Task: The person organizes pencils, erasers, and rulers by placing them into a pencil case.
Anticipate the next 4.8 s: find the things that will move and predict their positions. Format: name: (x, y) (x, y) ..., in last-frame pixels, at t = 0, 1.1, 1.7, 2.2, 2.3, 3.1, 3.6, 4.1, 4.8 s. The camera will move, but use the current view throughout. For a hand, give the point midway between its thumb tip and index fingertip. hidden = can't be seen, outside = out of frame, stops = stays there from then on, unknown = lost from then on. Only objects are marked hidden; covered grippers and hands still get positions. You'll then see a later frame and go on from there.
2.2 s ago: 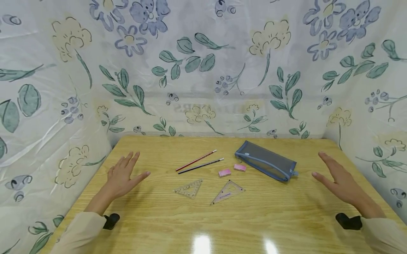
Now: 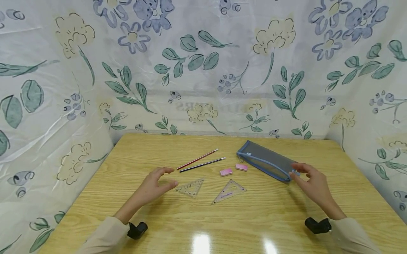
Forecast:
left hand: (166, 175) (177, 185) (180, 190) (182, 190) stops
right hand: (279, 168) (276, 171) (275, 173) (272, 174) (272, 174) (272, 172) stops

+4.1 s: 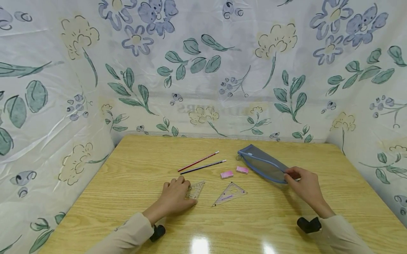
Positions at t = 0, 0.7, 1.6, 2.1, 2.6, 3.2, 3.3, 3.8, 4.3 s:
clear set square with dark markings: (195, 190) (195, 189) (196, 189) (197, 188) (199, 185) (202, 181) (203, 180) (207, 176) (213, 172)
left hand: (185, 193) (185, 193) (183, 193) (185, 190) (187, 184) (191, 181) (191, 180) (196, 176) (202, 173)
right hand: (272, 173) (275, 173) (278, 169) (278, 168) (278, 168) (279, 167) stops

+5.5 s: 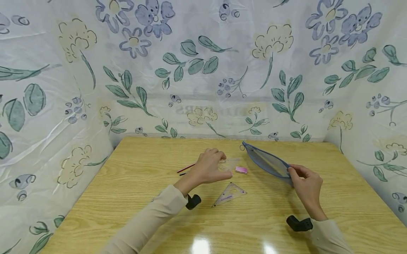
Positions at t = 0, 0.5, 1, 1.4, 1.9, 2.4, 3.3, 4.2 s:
clear set square with dark markings: (228, 165) (237, 163) (245, 164) (251, 165) (253, 165) (256, 164) (261, 165) (264, 167)
left hand: (218, 165) (226, 163) (234, 165) (239, 166) (243, 166) (245, 165) (251, 167) (253, 171)

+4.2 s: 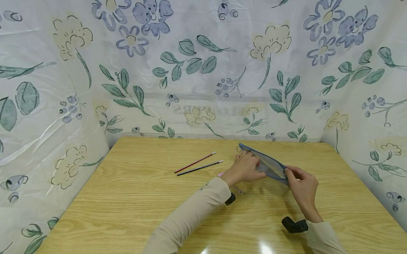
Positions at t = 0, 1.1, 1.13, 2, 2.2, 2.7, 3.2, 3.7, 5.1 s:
left hand: (251, 171) (250, 174) (250, 174) (250, 170) (250, 170) (253, 167) (254, 165) (254, 166) (252, 160)

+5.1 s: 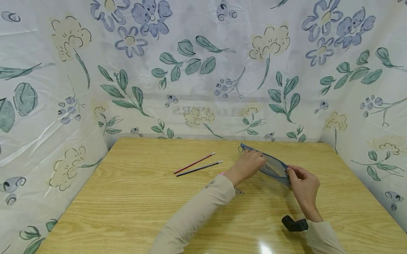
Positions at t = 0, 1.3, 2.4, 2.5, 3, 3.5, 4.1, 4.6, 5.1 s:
left hand: (252, 160) (226, 160) (220, 174) (220, 176) (220, 181) (219, 188) (219, 192) stops

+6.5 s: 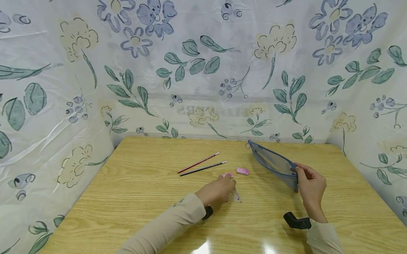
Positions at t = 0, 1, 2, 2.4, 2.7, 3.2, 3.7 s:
clear set square with pink markings: (235, 196) (235, 197) (236, 191) (238, 188) (239, 186) (242, 181) (245, 178)
left hand: (219, 192) (220, 193) (222, 190) (225, 186) (227, 183) (230, 180) (232, 176)

